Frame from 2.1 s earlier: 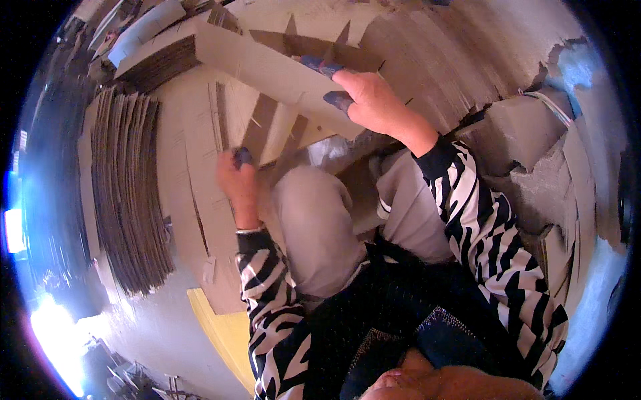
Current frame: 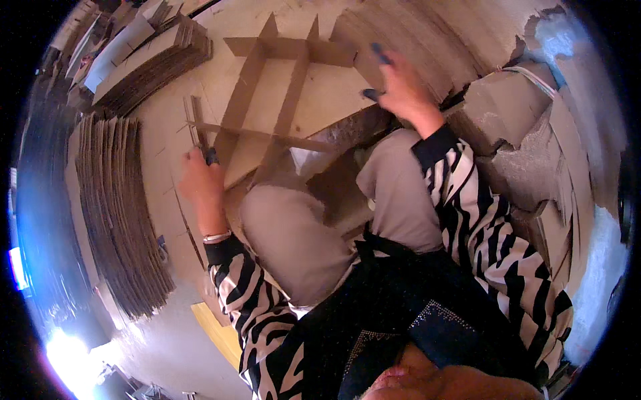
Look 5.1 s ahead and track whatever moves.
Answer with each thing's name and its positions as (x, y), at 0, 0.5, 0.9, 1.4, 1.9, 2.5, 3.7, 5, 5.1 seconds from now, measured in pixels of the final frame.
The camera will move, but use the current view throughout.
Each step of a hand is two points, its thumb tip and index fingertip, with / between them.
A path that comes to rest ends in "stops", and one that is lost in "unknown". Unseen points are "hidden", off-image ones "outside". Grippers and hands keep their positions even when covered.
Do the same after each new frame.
cardboard divider grid: (270, 95) (262, 99) (264, 98) (260, 109) (264, 99) (263, 98) (295, 67) (65, 196) (61, 240)
short slotted cardboard strip: (260, 136) (259, 146) (257, 155) (258, 159) (262, 153) (263, 155) hidden hidden hidden
short slotted cardboard strip: (366, 65) (290, 32) (285, 19) (271, 76) (269, 88) (271, 89) hidden hidden hidden
short slotted cardboard strip: hidden hidden hidden hidden hidden hidden (372, 45) (297, 57) (275, 68)
left hand: (211, 158)/(199, 150) (222, 129)/(217, 128) (225, 132)/(221, 128) (225, 132)/(221, 129) (227, 129)/(223, 128) (232, 118)/(228, 95) (325, 125)/(307, 108) (82, 228)/(75, 214) (113, 200)/(102, 185)
right hand: (378, 88)/(376, 68) (349, 45)/(354, 36) (337, 26)/(330, 12) (325, 76)/(310, 63) (322, 105)/(307, 95) (313, 106)/(302, 95) (340, 39)/(350, 35) (347, 69)/(338, 58) (320, 83)/(311, 74)

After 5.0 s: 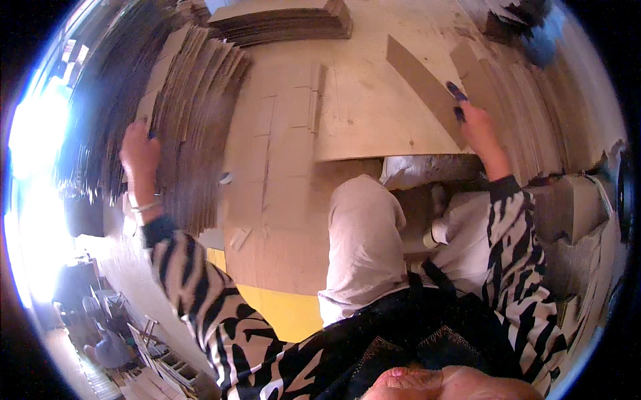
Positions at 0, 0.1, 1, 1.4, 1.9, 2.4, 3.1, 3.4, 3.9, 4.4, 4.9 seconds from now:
cardboard divider grid: (152, 95) (125, 136) hidden hidden hidden hidden hidden hidden hidden hidden hidden
short slotted cardboard strip: (429, 88) (407, 88) (355, 101) (370, 109) (380, 108) (370, 93) (371, 104) (373, 109) (407, 96) (413, 85) (420, 74)
long slotted cardboard strip: (295, 140) (295, 140) (361, 142) (378, 145) (390, 159) (387, 154) (391, 152) (389, 152) (392, 135) (376, 142) (379, 148)
long slotted cardboard strip: hidden hidden (288, 149) (288, 149) (286, 146) (297, 145) (339, 137) (344, 135) (359, 123) (352, 132) (344, 120)
short slotted cardboard strip: hidden hidden hidden hidden hidden hidden (475, 109) (475, 109) (474, 111) (427, 89) (389, 126)
left hand: (151, 137)/(149, 120) (208, 126)/(204, 106) (347, 134)/(346, 135) (373, 141)/(371, 142) (302, 134)/(292, 125) (314, 129)/(309, 120) (338, 122)/(335, 121) (336, 120)/(337, 116) (295, 185)/(293, 171) (334, 162)/(333, 156) (323, 138)/(320, 134)
right hand: (465, 119)/(461, 106) (441, 119)/(436, 108) (404, 137)/(396, 130) (417, 141)/(410, 135) (423, 142)/(415, 128) (413, 133)/(404, 122) (411, 133)/(401, 124) (410, 136)/(402, 126) (489, 138)/(493, 123) (453, 132)/(455, 119) (441, 163)/(436, 146)

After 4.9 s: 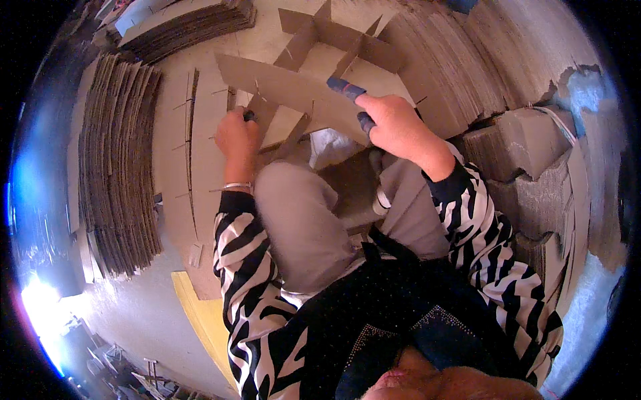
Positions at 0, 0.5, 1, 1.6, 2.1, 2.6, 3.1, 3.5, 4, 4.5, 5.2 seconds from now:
short slotted cardboard strip: (339, 36) (347, 36) (347, 37) (348, 37) (336, 43) hidden hidden hidden (345, 49) hidden hidden
long slotted cardboard strip: (306, 120) (318, 88) (326, 94) (333, 90) (325, 97) (321, 108) (321, 115) (326, 112) (330, 108) (328, 95) hidden
long slotted cardboard strip: (265, 100) (274, 71) (278, 73) (286, 67) (276, 77) (276, 84) (274, 87) (280, 85) (281, 84) hidden hidden
short slotted cardboard strip: (295, 92) (295, 103) (297, 104) (306, 113) (292, 134) (286, 134) (290, 130) (295, 129) (288, 133) hidden hidden
short slotted cardboard strip: hidden hidden hidden hidden (395, 40) (371, 13) (310, 67) (315, 75) (322, 82) hidden hidden
short slotted cardboard strip: hidden hidden hidden hidden hidden (349, 32) (349, 32) (349, 32) (376, 33) (322, 49) (356, 63)
left hand: (246, 123)/(244, 120) (271, 126)/(270, 112) (295, 133)/(293, 124) (265, 101)/(260, 82) (257, 103)/(251, 99) (256, 108)/(253, 103) (259, 104)/(255, 100) (264, 100)/(261, 96) (259, 100)/(255, 92) (335, 125)/(324, 102) (43, 198)/(34, 173)
right hand: (369, 120)/(360, 103) (357, 138)/(348, 127) (359, 137)/(351, 130) (385, 99)/(393, 84) (418, 52)/(418, 39) (391, 21)/(393, 8) (358, 85)/(342, 70) (351, 90)/(344, 81) (411, 52)/(412, 40) (343, 61)/(339, 61) (387, 82)/(389, 84)

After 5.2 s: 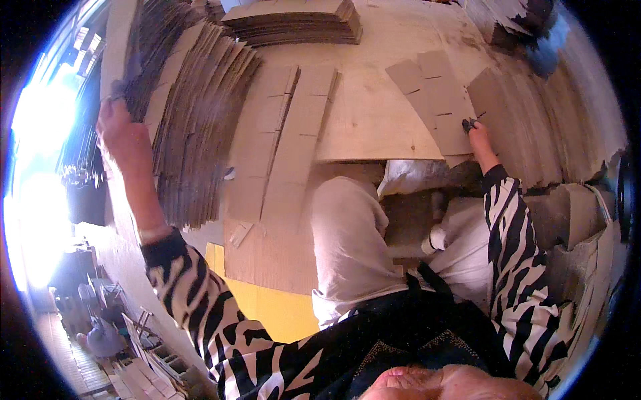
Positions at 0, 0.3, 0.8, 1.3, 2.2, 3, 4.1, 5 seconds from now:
short slotted cardboard strip: (446, 100) (472, 92) (423, 91) (401, 80) (407, 93) (411, 106) (387, 17) (448, 78)
short slotted cardboard strip: (413, 88) (413, 88) (413, 88) (413, 88) (413, 88) (413, 88) (493, 105) (469, 94)
long slotted cardboard strip: (301, 140) (301, 140) (315, 127) (376, 136) (394, 140) (401, 146) (379, 105) (398, 131)
long slotted cardboard strip: hidden hidden hidden (303, 136) (309, 133) (356, 128) (318, 67) (367, 108)
left hand: (126, 120)/(124, 94) (188, 118)/(183, 108) (330, 123)/(324, 116) (370, 125)/(373, 125) (324, 129)/(316, 118) (350, 116)/(349, 107) (319, 159)/(321, 152) (345, 118)/(343, 107)
right hand: (466, 123)/(467, 125) (494, 120)/(496, 118) (451, 130)/(447, 121) (425, 129)/(419, 120) (434, 136)/(426, 122) (432, 137)/(419, 123) (467, 139)/(463, 133) (441, 114)/(446, 100)

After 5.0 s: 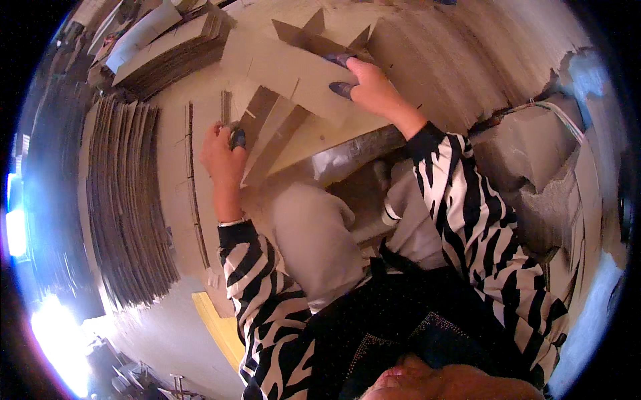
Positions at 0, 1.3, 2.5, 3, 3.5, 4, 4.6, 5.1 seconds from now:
short slotted cardboard strip: (322, 45) (346, 44) (331, 43) (333, 45) hidden hidden hidden hidden
short slotted cardboard strip: (290, 75) (287, 117) (291, 135) (293, 128) hidden hidden hidden hidden
long slotted cardboard strip: (280, 135) (324, 99) (310, 117) (317, 111) (323, 97) (160, 90) (97, 195) hidden
long slotted cardboard strip: (252, 118) (273, 86) (267, 92) (274, 87) hidden hidden hidden hidden
short slotted cardboard strip: hidden (424, 86) (309, 67) (308, 77) hidden hidden hidden hidden
short slotted cardboard strip: hidden hidden hidden hidden (423, 78) (407, 70) (366, 43) (298, 83)
left hand: (238, 137)/(232, 126) (287, 150)/(286, 141) (257, 108)/(254, 106) (260, 106)/(256, 104) (301, 132)/(295, 118) (171, 135)/(157, 104) (115, 197)/(105, 189) (236, 148)/(229, 140)
right hand: (333, 87)/(335, 68) (354, 140)/(343, 133) (356, 77)/(339, 63) (352, 88)/(339, 81) (316, 112)/(309, 100) (447, 112)/(451, 89) (421, 84)/(417, 66) (356, 111)/(345, 102)

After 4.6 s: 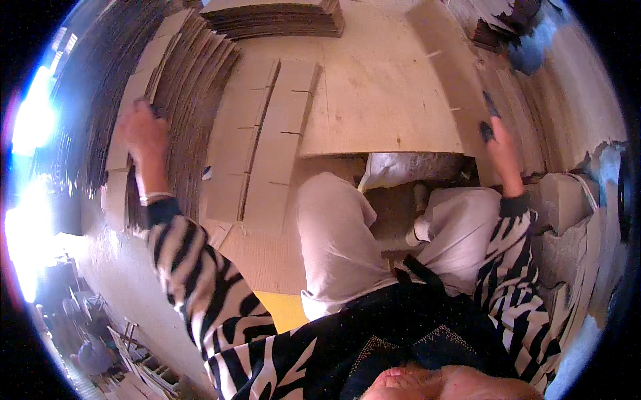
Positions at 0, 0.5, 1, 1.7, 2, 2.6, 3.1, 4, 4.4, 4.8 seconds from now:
short slotted cardboard strip: (451, 80) (387, 89) (359, 89) (371, 91) (343, 96) (385, 82) (401, 91) (407, 67) (416, 68) (419, 69)
long slotted cardboard strip: (280, 140) (279, 140) (356, 131) (372, 150) (367, 148) (378, 138) (385, 131) (362, 148) (394, 114) (397, 113)
long slotted cardboard strip: hidden hidden (282, 134) (276, 140) (300, 134) (347, 117) (350, 117) (323, 119) (350, 88) (348, 86)
short slotted cardboard strip: hidden hidden hidden (469, 116) (469, 116) (469, 116) (470, 117) (369, 108) (356, 111) (357, 111)
left hand: (155, 121)/(147, 108) (301, 125)/(296, 114) (353, 121)/(355, 123) (290, 127)/(287, 120) (300, 108)/(299, 105) (326, 112)/(328, 123) (269, 172)/(274, 157) (307, 128)/(305, 122) (331, 140)/(333, 124) (350, 151)/(356, 143)
right hand: (482, 129)/(483, 114) (427, 132)/(420, 121) (403, 133)/(393, 122) (409, 127)/(400, 114) (397, 135)/(385, 124) (415, 113)/(408, 103) (481, 149)/(488, 130) (405, 114)/(403, 102) (390, 135)/(378, 124) (393, 142)/(386, 135)

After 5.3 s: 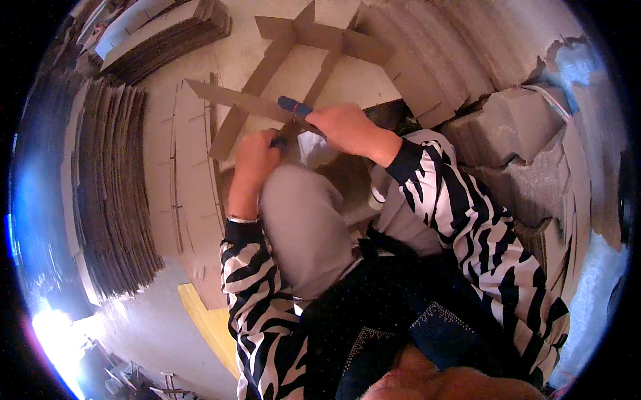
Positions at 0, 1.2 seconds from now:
short slotted cardboard strip: (262, 107) (275, 122)
left hand: (272, 149)/(275, 139) (229, 109)/(219, 94)
right hand: (318, 130)/(310, 123) (413, 91)/(413, 75)

